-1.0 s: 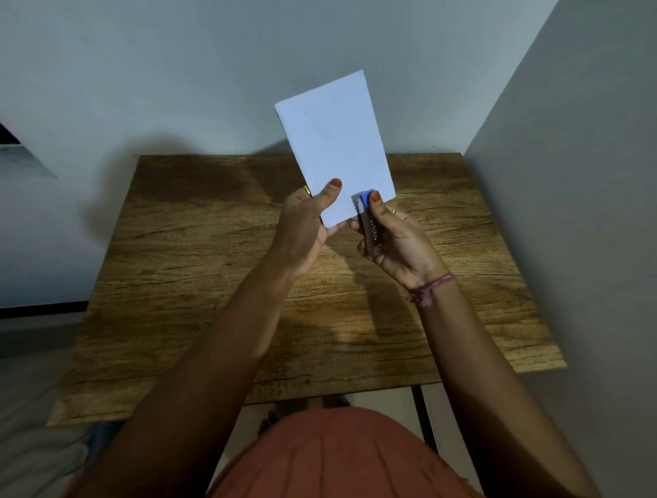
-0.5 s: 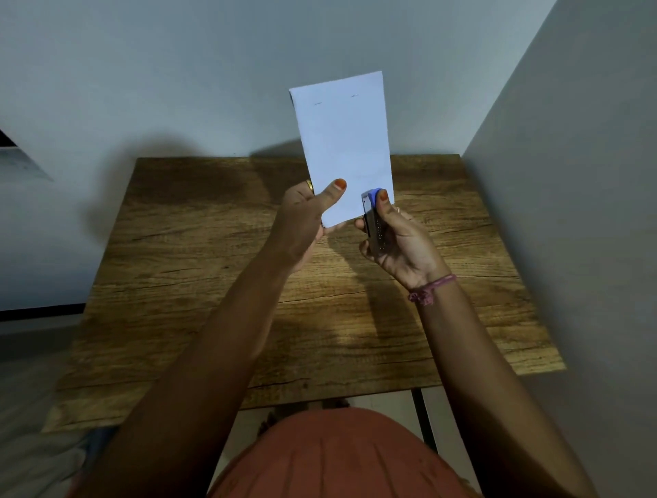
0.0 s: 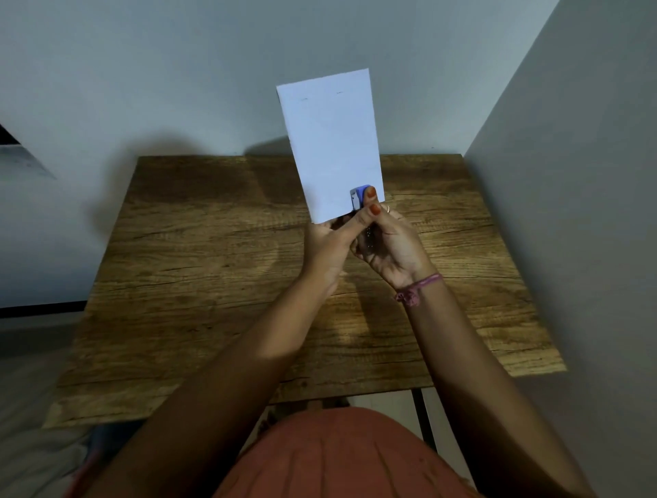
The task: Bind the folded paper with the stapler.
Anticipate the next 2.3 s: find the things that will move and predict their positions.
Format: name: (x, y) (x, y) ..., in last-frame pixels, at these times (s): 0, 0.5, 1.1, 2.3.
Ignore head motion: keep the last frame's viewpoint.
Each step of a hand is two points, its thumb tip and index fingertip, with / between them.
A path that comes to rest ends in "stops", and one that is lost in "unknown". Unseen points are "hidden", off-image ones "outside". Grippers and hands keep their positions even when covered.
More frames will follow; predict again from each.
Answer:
folded white paper: (332, 144) (334, 143) (304, 155) (268, 220)
blue and silver stapler: (364, 213) (364, 215) (363, 227) (358, 217)
left hand: (378, 206)/(358, 179) (374, 202)/(358, 182) (293, 187)/(288, 180) (250, 233)/(237, 230)
right hand: (363, 199)/(352, 207) (354, 200)/(348, 205) (365, 204)/(352, 216) (352, 218)/(367, 215)

